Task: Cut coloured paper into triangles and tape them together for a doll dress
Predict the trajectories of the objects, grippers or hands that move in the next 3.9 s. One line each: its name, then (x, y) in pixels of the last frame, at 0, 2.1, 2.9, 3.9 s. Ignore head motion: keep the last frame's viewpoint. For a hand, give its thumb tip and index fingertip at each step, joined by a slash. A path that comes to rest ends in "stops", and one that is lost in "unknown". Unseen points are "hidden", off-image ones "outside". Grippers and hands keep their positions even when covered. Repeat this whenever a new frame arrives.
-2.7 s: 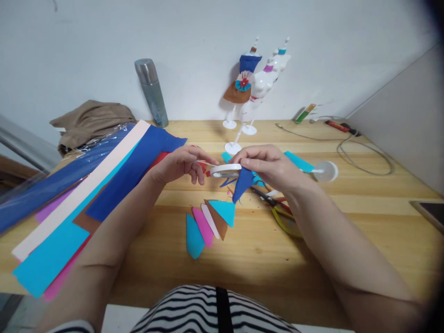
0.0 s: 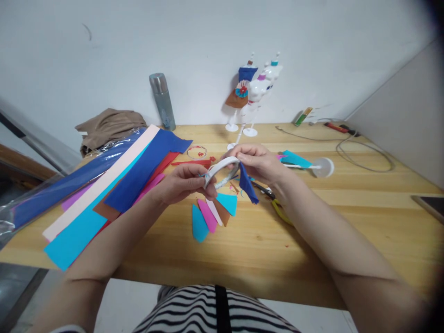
white tape roll: (222, 173) (221, 159) (226, 166) (222, 162)
dark blue paper triangle: (247, 184) (237, 164) (249, 181) (244, 165)
left hand: (210, 180)/(209, 189) (219, 175)/(221, 176) (212, 171)/(215, 173) (214, 170)/(213, 172)
right hand: (231, 155)/(232, 163) (247, 156)/(251, 161) (243, 159)/(242, 160) (243, 155)/(234, 158)

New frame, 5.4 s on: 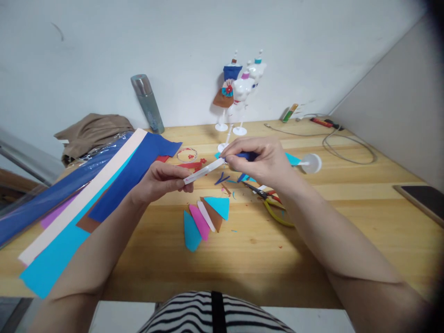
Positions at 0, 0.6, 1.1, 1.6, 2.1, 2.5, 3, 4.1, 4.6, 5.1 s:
white tape roll: (205, 171) (205, 172) (203, 173) (208, 167) (207, 168) (206, 166) (204, 167) (202, 170) (201, 166) (212, 181)
dark blue paper triangle: (244, 157) (241, 159) (237, 164) (247, 140) (229, 175) (211, 179) (205, 178) (205, 188) (204, 186) (212, 200)
left hand: (190, 183)/(193, 186) (188, 186)/(191, 189) (186, 184)/(188, 189) (202, 179)/(202, 178) (203, 180)/(208, 180) (204, 181)/(204, 184) (201, 183)/(203, 187) (200, 178)/(201, 181) (193, 175)/(199, 173) (208, 186)/(210, 188)
right hand: (225, 158)/(225, 167) (220, 159)/(226, 166) (220, 155)/(228, 162) (228, 141)/(232, 148) (215, 164)/(214, 174) (208, 174)/(206, 183) (207, 176)/(203, 183) (195, 194)/(196, 184) (212, 169)/(210, 172) (208, 171)/(213, 182)

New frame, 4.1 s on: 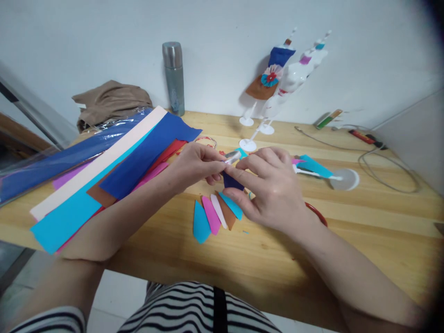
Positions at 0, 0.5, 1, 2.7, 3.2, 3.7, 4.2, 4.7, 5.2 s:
white tape roll: (232, 160) (230, 155) (239, 175) (228, 164) (222, 156) (219, 158) (223, 163) stops
dark blue paper triangle: (232, 181) (228, 178) (236, 195) (222, 184) (219, 176) (216, 178) (221, 182) (217, 186) (216, 186)
turquoise paper triangle: (234, 207) (234, 207) (234, 207) (234, 207) (234, 207) (237, 195) (241, 176) (230, 182) (227, 182)
left hand: (228, 168)/(228, 172) (217, 164)/(225, 163) (233, 179)/(235, 182) (226, 171)/(211, 173) (219, 164)/(207, 166) (215, 167)/(208, 168) (220, 170)/(216, 174) (222, 173)/(215, 177) (220, 172)/(216, 178)
right hand: (222, 185)/(221, 175) (244, 161)/(240, 164) (238, 163)/(239, 176) (238, 190)/(240, 192) (241, 194)/(245, 196) unknown

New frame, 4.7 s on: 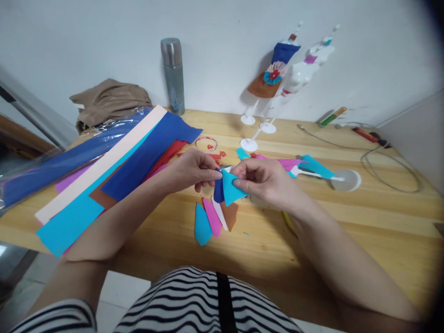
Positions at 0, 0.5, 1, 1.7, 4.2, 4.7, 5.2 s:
white tape roll: (225, 169) (224, 168) (224, 166) (225, 167) (217, 154) (215, 151) (217, 158)
dark blue paper triangle: (219, 191) (217, 190) (218, 191) (219, 192) (209, 180) (207, 176) (209, 182)
turquoise paper triangle: (232, 189) (229, 188) (230, 191) (231, 192) (221, 176) (219, 172) (221, 177)
brown paper triangle: (230, 216) (230, 216) (230, 216) (230, 216) (230, 216) (230, 216) (255, 200)
left hand: (223, 178)/(217, 182) (221, 176)/(217, 183) (223, 178)/(219, 185) (223, 180)/(221, 184) (214, 166)/(207, 167) (210, 162)/(206, 163) (215, 168)/(208, 169)
right hand: (227, 185)/(235, 185) (224, 184)/(235, 183) (220, 179)/(234, 185) (221, 180)/(233, 186) (237, 200)/(237, 200) (238, 201)/(236, 204) (249, 188)/(255, 190)

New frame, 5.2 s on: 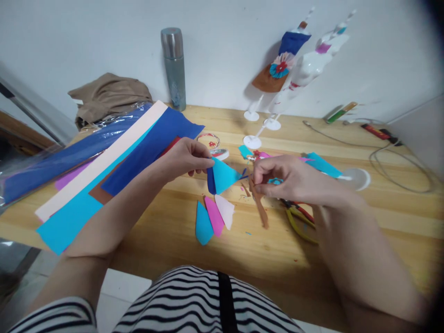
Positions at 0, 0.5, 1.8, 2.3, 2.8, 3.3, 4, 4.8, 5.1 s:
white tape roll: (219, 155) (226, 162) (225, 161) (226, 162) (226, 163) (227, 163) (226, 169) (231, 165) (231, 169)
dark blue paper triangle: (211, 180) (218, 188) (218, 188) (218, 189) (218, 189) (218, 192) stops
turquoise paper triangle: (224, 176) (225, 184) (224, 184) (223, 184) (223, 182) (225, 185) (222, 192) stops
brown paper triangle: (259, 200) (240, 185) (235, 188) (234, 191) (232, 191) (232, 193) (230, 197) (235, 193) (233, 193)
left hand: (217, 166)/(210, 167) (221, 172)/(216, 173) (221, 170)/(217, 174) (221, 172)/(217, 176) (222, 174)/(218, 177) (226, 179)/(220, 184) (221, 182)/(218, 186) (223, 176)/(216, 179) (226, 182)/(218, 182)
right hand: (252, 187)/(259, 189) (244, 181)/(233, 168) (243, 180)/(224, 176) (235, 178)/(231, 181) (232, 174)/(231, 176) (230, 172)/(240, 174) (228, 176)/(229, 180) (230, 170)/(226, 167) (228, 177)/(226, 180)

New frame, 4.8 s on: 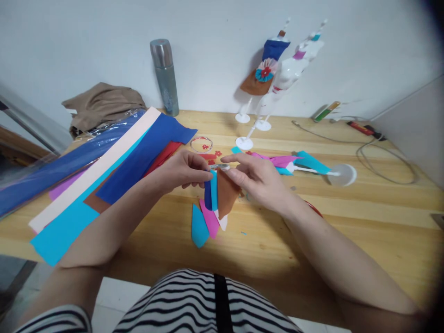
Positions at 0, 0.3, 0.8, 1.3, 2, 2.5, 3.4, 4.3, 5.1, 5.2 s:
white tape roll: (221, 167) (221, 171) (212, 177) (220, 172) (218, 171) (205, 154) (205, 160) (205, 160) (211, 164) (213, 165)
dark blue paper triangle: (208, 195) (208, 196) (207, 199) (203, 202) (192, 197) (176, 185) (184, 186) (187, 188) (194, 193) (196, 194)
turquoise paper triangle: (214, 191) (214, 193) (214, 197) (210, 201) (200, 197) (183, 185) (192, 185) (193, 187) (201, 192) (203, 192)
brown paper triangle: (226, 194) (224, 195) (225, 200) (223, 201) (214, 198) (200, 183) (205, 184) (206, 185) (209, 192) (208, 192)
pale pink paper triangle: (223, 221) (223, 221) (223, 221) (223, 221) (223, 221) (223, 221) (223, 221) hidden (215, 180) (215, 183)
left hand: (214, 179)/(208, 181) (216, 184)/(209, 185) (220, 170)/(209, 191) (226, 186)/(209, 192) (209, 179)/(202, 181) (190, 161)/(185, 160) (197, 166)/(193, 171) (201, 170)/(195, 173) (209, 176)/(202, 180) (210, 176)/(203, 181)
right hand: (220, 172)/(218, 170) (219, 180)/(219, 182) (219, 180)/(229, 187) (216, 181)/(228, 187) (227, 161)/(216, 158) (221, 184)/(229, 188) (227, 200)/(231, 207) unknown

